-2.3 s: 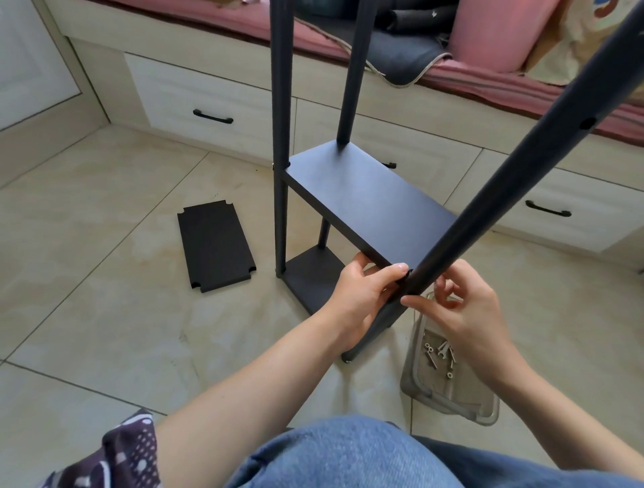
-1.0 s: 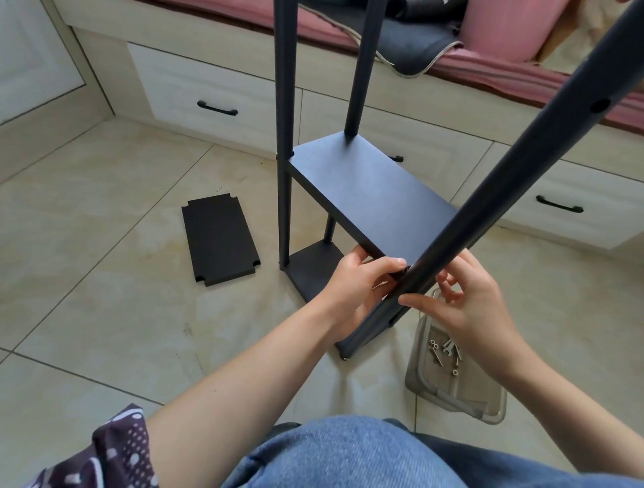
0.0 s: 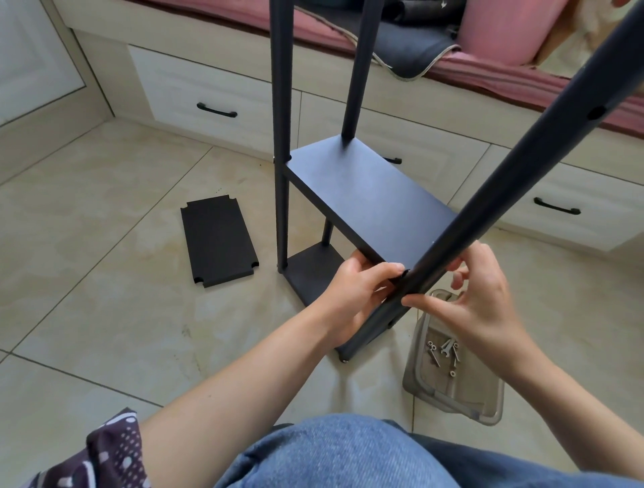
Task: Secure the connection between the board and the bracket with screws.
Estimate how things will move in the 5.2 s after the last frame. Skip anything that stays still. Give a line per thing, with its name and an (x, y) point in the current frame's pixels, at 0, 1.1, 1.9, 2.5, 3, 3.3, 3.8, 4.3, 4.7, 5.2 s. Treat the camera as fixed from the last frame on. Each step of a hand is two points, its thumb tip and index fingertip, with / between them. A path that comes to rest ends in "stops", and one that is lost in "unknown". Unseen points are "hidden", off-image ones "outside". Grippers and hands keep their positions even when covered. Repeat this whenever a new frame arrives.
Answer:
black metal shelf rack: (370, 201) (382, 196) (387, 195) (407, 201) (417, 208) (421, 213) (421, 210) (412, 205) (399, 195) (388, 184)
left hand: (401, 268)/(401, 254) (418, 294)/(427, 250) (423, 292)/(445, 246) (433, 295)/(444, 247) (436, 290)/(444, 244) (434, 291)/(446, 244) (438, 290)/(449, 243) (441, 297)/(446, 247) (433, 293)/(435, 245) (426, 275)/(430, 228)
right hand: (403, 299)/(434, 252) (412, 289)/(439, 232) (435, 251)/(422, 250) (461, 345)/(456, 344) (440, 342)/(443, 343) (433, 342)/(434, 343) (443, 335)/(449, 338) (461, 296)/(454, 295) (412, 281)/(403, 289) (406, 267)/(398, 273)

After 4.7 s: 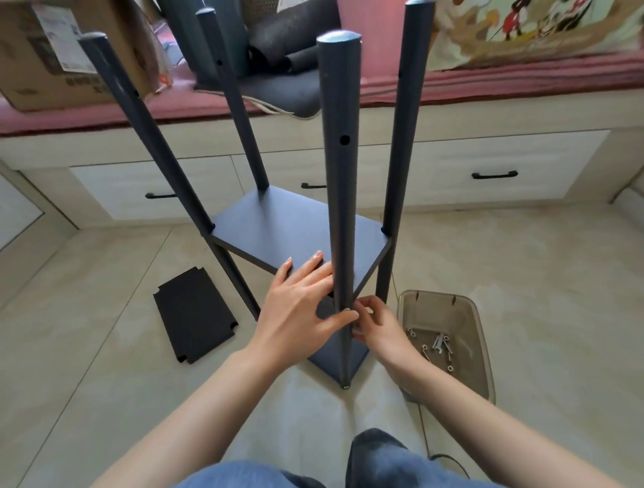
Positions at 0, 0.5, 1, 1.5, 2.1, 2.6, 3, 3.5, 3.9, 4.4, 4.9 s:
black metal shelf rack: (300, 231) (284, 227) (223, 228) (163, 236) (99, 269) (76, 358) (62, 386) (68, 369) (72, 362) stops
left hand: (357, 308)/(351, 263) (340, 295)/(337, 250) (269, 273)/(260, 227) (218, 254)/(172, 211) (115, 275)/(55, 249) (63, 378)/(34, 375) (47, 407)/(30, 403) (53, 406)/(28, 402) (54, 394)/(53, 378) (46, 394)/(79, 384) (40, 393)/(76, 385)
right hand: (352, 299)/(348, 309) (342, 288)/(338, 296) (299, 274)/(296, 280) (260, 264)/(255, 267) (183, 277)/(183, 276) (127, 343)/(124, 346) (105, 371)/(105, 374) (94, 371)/(90, 374) (72, 380)/(69, 386) (73, 383)/(73, 382) (70, 388)/(67, 385)

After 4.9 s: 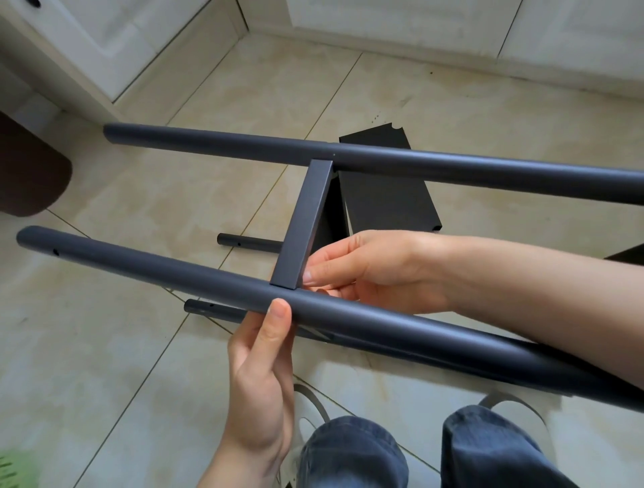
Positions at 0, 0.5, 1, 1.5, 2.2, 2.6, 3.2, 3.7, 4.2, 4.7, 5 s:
left hand: (285, 304)/(300, 277) (289, 300)/(305, 278) (287, 299)/(305, 275) (287, 293)/(306, 274) (287, 298)/(304, 275) (283, 294)/(305, 276) (287, 298)/(303, 274) (285, 294)/(305, 274) (284, 291)/(307, 275) (287, 292)/(305, 269) (291, 290)/(308, 269)
right hand: (299, 285)/(301, 283) (299, 286)/(304, 290) (296, 278)/(296, 292) (299, 282)/(304, 301) (297, 284)/(306, 299) (294, 271)/(317, 296) (290, 277)/(289, 295) (294, 277)/(302, 300) (291, 274)/(303, 298) (299, 270)/(295, 288) (297, 269)/(300, 290)

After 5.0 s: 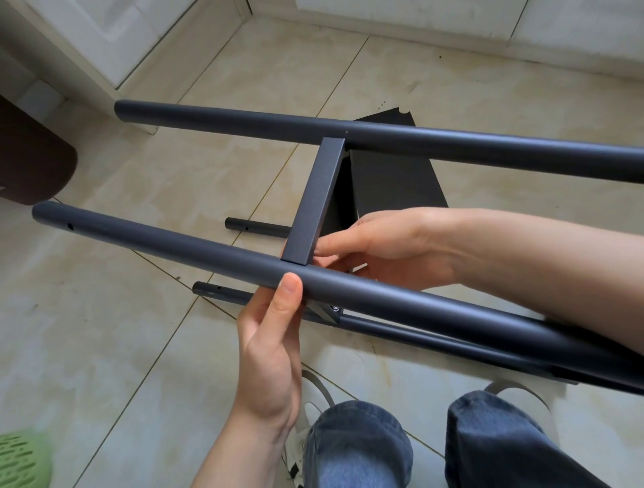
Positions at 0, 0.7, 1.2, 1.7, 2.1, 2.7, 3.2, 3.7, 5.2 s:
left hand: (299, 272)/(315, 253) (298, 273)/(312, 252) (298, 274)/(313, 252) (300, 271)/(316, 253) (300, 273)/(317, 252) (300, 270)/(317, 249) (300, 272)/(312, 251) (298, 287)/(304, 260) (304, 280)/(311, 256)

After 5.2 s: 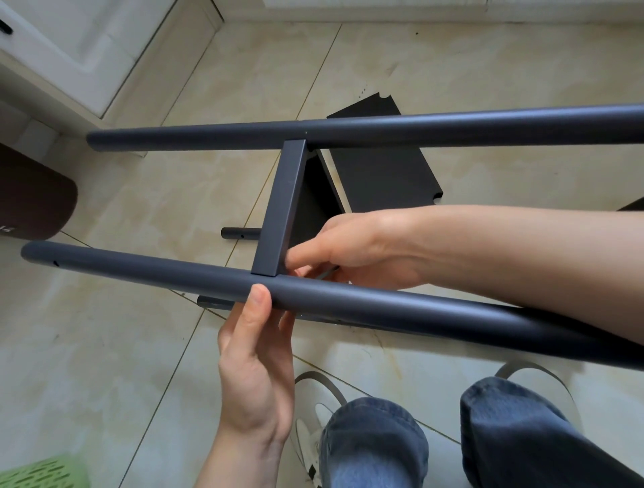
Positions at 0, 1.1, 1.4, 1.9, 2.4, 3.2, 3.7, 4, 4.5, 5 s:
black metal shelf rack: (292, 221) (289, 223) (287, 224) (292, 229) (289, 241) (300, 241) (305, 217) (317, 134) hidden hidden
left hand: (268, 294)/(285, 264) (266, 292)/(290, 264) (269, 296)/(291, 267) (273, 287)/(294, 266) (274, 286)/(290, 265) (319, 253)/(295, 254) (327, 254)/(283, 229) (369, 250)/(241, 164) unknown
right hand: (275, 270)/(286, 288) (280, 265)/(280, 277) (276, 265)/(280, 284) (289, 264)/(293, 284) (293, 261)/(296, 270) (366, 116)/(361, 113) (392, 87)/(390, 62) outside unknown

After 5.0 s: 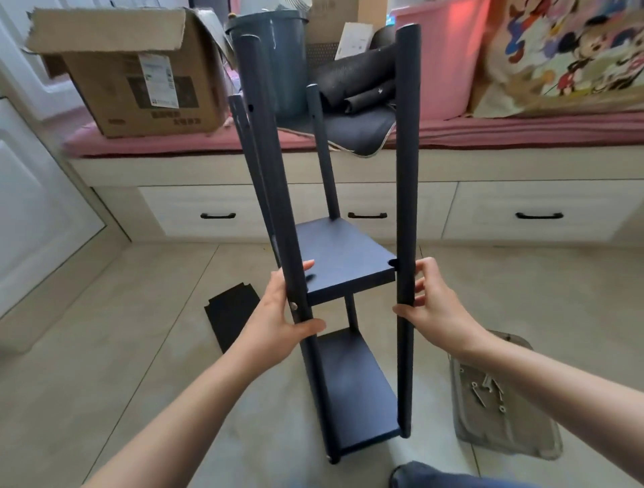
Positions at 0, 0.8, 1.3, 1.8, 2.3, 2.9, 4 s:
black metal shelf rack: (337, 258) (339, 277) (335, 282) (338, 284) (338, 282) (341, 285) (355, 280)
left hand: (322, 324)/(312, 262) (303, 346)/(288, 295) (298, 354)/(253, 304) (385, 364)/(372, 293) (387, 353)/(380, 290) (394, 356)/(378, 291) (402, 346)/(383, 292)
right hand: (396, 306)/(405, 276) (384, 352)/(378, 328) (388, 345)/(391, 328) (401, 289)/(403, 278) (399, 288)/(390, 275) (395, 288)/(391, 273) (454, 375)/(450, 391)

